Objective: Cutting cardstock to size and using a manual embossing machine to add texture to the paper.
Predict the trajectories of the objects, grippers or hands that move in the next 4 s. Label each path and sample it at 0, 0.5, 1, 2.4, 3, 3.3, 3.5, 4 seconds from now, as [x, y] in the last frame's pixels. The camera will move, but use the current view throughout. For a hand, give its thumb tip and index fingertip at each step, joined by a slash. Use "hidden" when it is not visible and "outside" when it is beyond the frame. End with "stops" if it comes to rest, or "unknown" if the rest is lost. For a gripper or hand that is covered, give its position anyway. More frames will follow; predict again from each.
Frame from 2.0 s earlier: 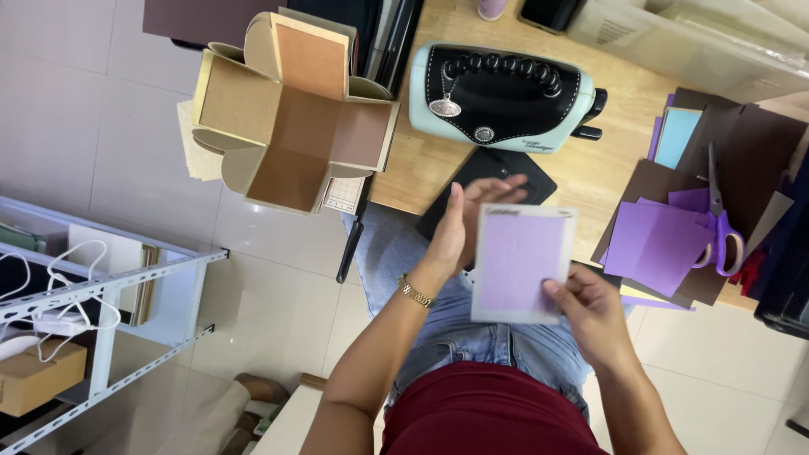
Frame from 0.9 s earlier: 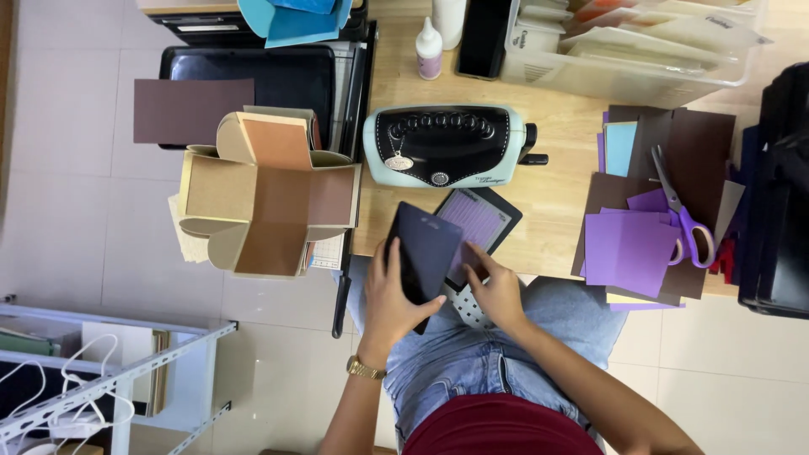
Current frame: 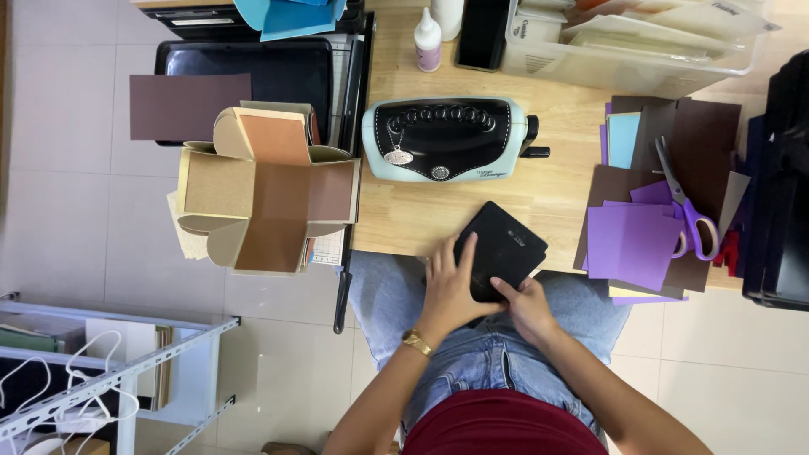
mint and black embossing machine: [442, 139] [442, 139] [442, 139] [452, 172] [469, 189] [470, 193] [475, 188] [475, 185]
black embossing plate: [498, 253] [489, 249] [477, 227] [452, 243] [464, 257] stops
black embossing plate: [508, 248] [487, 244] hidden hidden hidden hidden hidden hidden
left hand: [498, 305]/[471, 231] [471, 243]/[448, 236] [465, 249]/[440, 229] [443, 238]/[423, 198] [469, 231]/[459, 218] [540, 196]/[504, 154] [545, 188]/[512, 152] [541, 183]/[509, 156]
right hand: [491, 275]/[490, 270] [495, 245]/[495, 237] [491, 249]/[493, 225] [485, 163]/[470, 137] [556, 233]/[556, 206] [593, 252]/[575, 223] [596, 151]/[588, 130] [599, 156]/[594, 140]

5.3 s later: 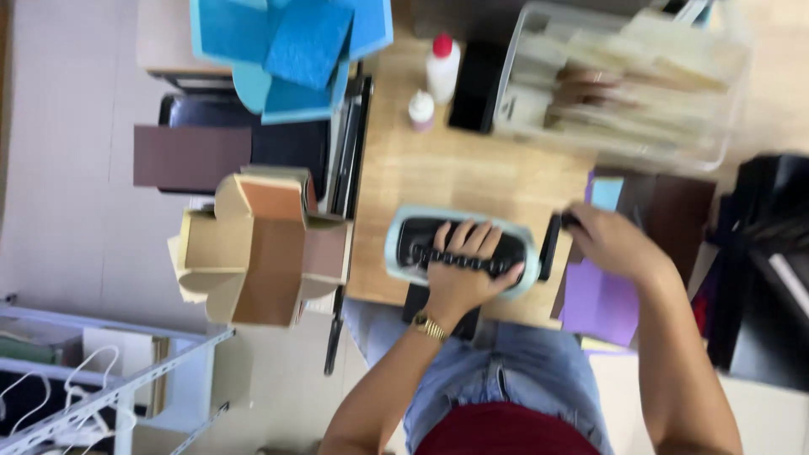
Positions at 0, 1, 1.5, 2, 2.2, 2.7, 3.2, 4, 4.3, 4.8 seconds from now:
mint and black embossing machine: [461, 250] [467, 261] [469, 272] [468, 268] [468, 265] [465, 267] [467, 262] [464, 271] [468, 260] [463, 267]
left hand: [521, 265]/[500, 231] [523, 271]/[502, 242] [526, 271]/[502, 247] [527, 270]/[504, 245] [526, 269]/[501, 247] [526, 270]/[498, 250] [527, 267]/[503, 239] stops
right hand: [564, 236]/[561, 226] [569, 222]/[568, 225] [599, 263]/[596, 253] [577, 309]/[579, 309] [593, 225]/[584, 214] [593, 292]/[590, 285] [549, 315]/[561, 312] [567, 325]/[580, 320] [579, 218]/[573, 214] [584, 302]/[589, 287]

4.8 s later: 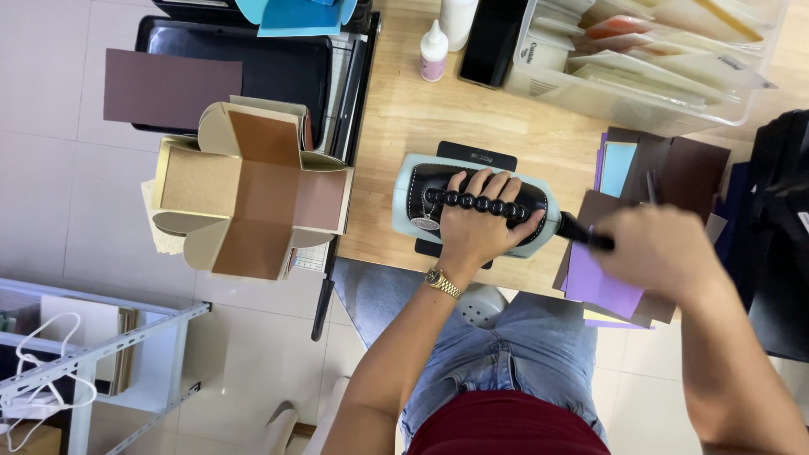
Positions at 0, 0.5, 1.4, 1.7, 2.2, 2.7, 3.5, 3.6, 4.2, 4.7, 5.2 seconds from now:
left hand: [543, 212]/[518, 184] [542, 212]/[519, 185] [543, 209]/[516, 190] [543, 209]/[514, 188] [545, 206]/[521, 183] [543, 207]/[521, 181] [544, 218]/[524, 191] [545, 219]/[524, 192] [543, 226]/[524, 198] stops
right hand: [600, 252]/[603, 240] [547, 273]/[559, 271] [552, 242]/[558, 241] [582, 273]/[602, 283] [604, 209]/[604, 200] [547, 242]/[557, 246] [547, 274]/[560, 272] [549, 298]/[565, 296] [580, 204]/[571, 203] [602, 255]/[602, 239] [543, 290]/[557, 288]

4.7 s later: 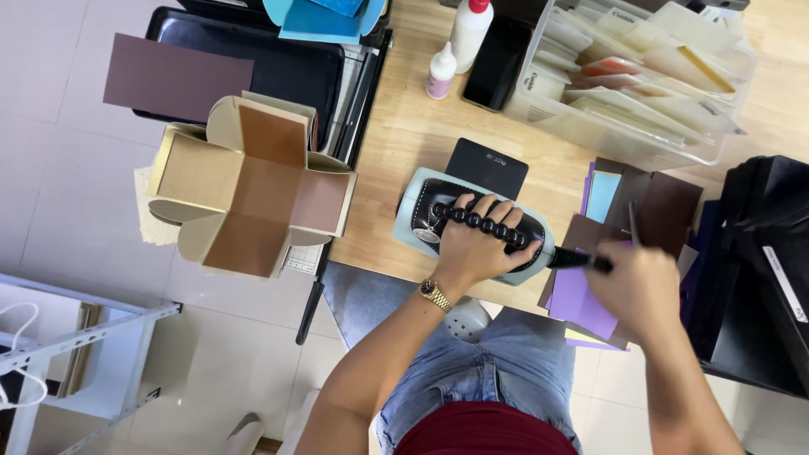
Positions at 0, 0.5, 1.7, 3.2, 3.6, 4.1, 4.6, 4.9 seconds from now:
right hand: [589, 271]/[590, 256] [530, 303]/[543, 302] [583, 290]/[590, 275] [539, 245]/[543, 251] [595, 232]/[599, 234] [566, 289]/[574, 278] [534, 304]/[548, 307] [587, 208]/[585, 208]

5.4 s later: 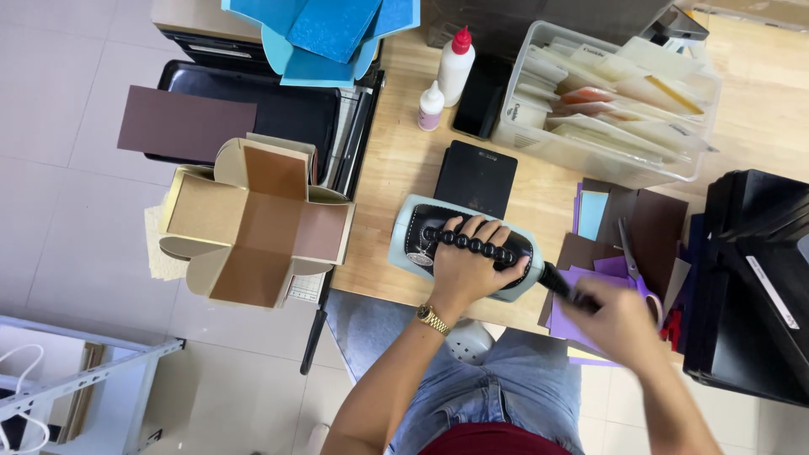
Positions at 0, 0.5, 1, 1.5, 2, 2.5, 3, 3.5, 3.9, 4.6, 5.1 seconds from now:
mint and black embossing machine: [465, 246] [460, 259] [453, 275] [431, 209] [427, 191] stops
translucent embossing folder: hidden hidden hidden hidden hidden [511, 291] [525, 293] [608, 312] [518, 339] [483, 393] [498, 383]
purple cardstock piece: hidden hidden hidden hidden hidden [509, 292] [522, 292] [602, 310] [515, 340] [482, 395] [489, 386]
black embossing plate: [478, 178] [478, 178] [501, 140] [603, 262] [527, 286] [487, 256] [487, 281] [491, 279] [476, 273] stops
left hand: [527, 257]/[506, 236] [521, 269]/[503, 243] [513, 298]/[494, 262] [491, 193]/[462, 180] [541, 350]/[518, 281] [490, 312]/[479, 261] [493, 343]/[485, 280] [512, 321]/[499, 278] [473, 294]/[523, 271] [423, 345]/[480, 325] [420, 331]/[479, 302]
right hand: [561, 305]/[567, 305] [523, 246]/[515, 238] [508, 168]/[513, 146] [607, 281]/[624, 261] [522, 297]/[536, 278] [520, 296]/[550, 276] [557, 297]/[558, 295] [650, 323]/[664, 301] [533, 418]/[564, 305] outside/[510, 356] [543, 445]/[537, 375]

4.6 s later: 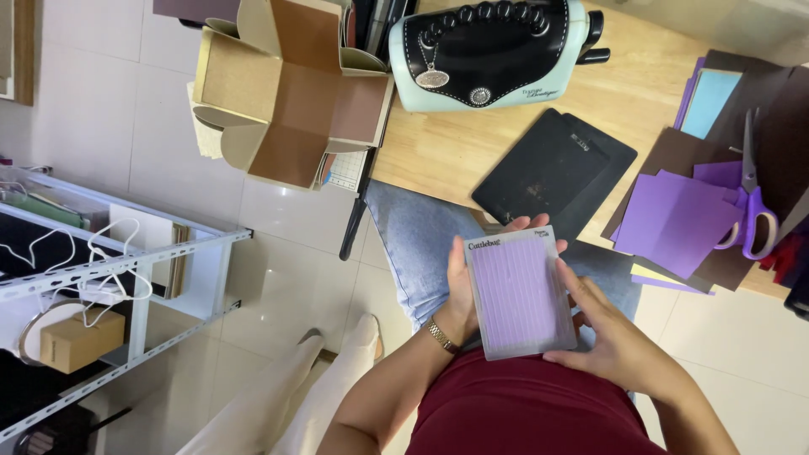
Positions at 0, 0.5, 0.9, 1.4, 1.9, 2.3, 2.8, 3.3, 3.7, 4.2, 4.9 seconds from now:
translucent embossing folder: [520, 292] [538, 282] [581, 252] [597, 247] [607, 234] [589, 226] [570, 223] [534, 233] [544, 236] [535, 187] [548, 189]
purple cardstock piece: [518, 294] [526, 285] [556, 308] [556, 284] [319, 195] [160, 156] [193, 125] stops
purple cardstock piece: [679, 224] [679, 224] [679, 224] [679, 224] [679, 224] [679, 224] [679, 224] [679, 224] [673, 217] [597, 240] [543, 250]
left hand: [457, 234]/[527, 219] [455, 219]/[530, 195] [537, 234]/[553, 261] [570, 302]/[522, 194] [329, 193]/[309, 177] [155, 151]/[147, 141] [158, 104]/[139, 98] [484, 214]/[525, 209] [497, 215]/[532, 206] [488, 192]/[530, 184] [491, 175]/[532, 170]
right hand: [546, 358]/[558, 259] [579, 349]/[587, 276] [634, 214]/[629, 207] [647, 200]/[638, 228] [661, 194]/[647, 226] [635, 189]/[600, 222] [604, 207]/[582, 225] [606, 215]/[605, 197] [613, 258]/[636, 222] [597, 294]/[589, 271] [596, 247]/[617, 201]

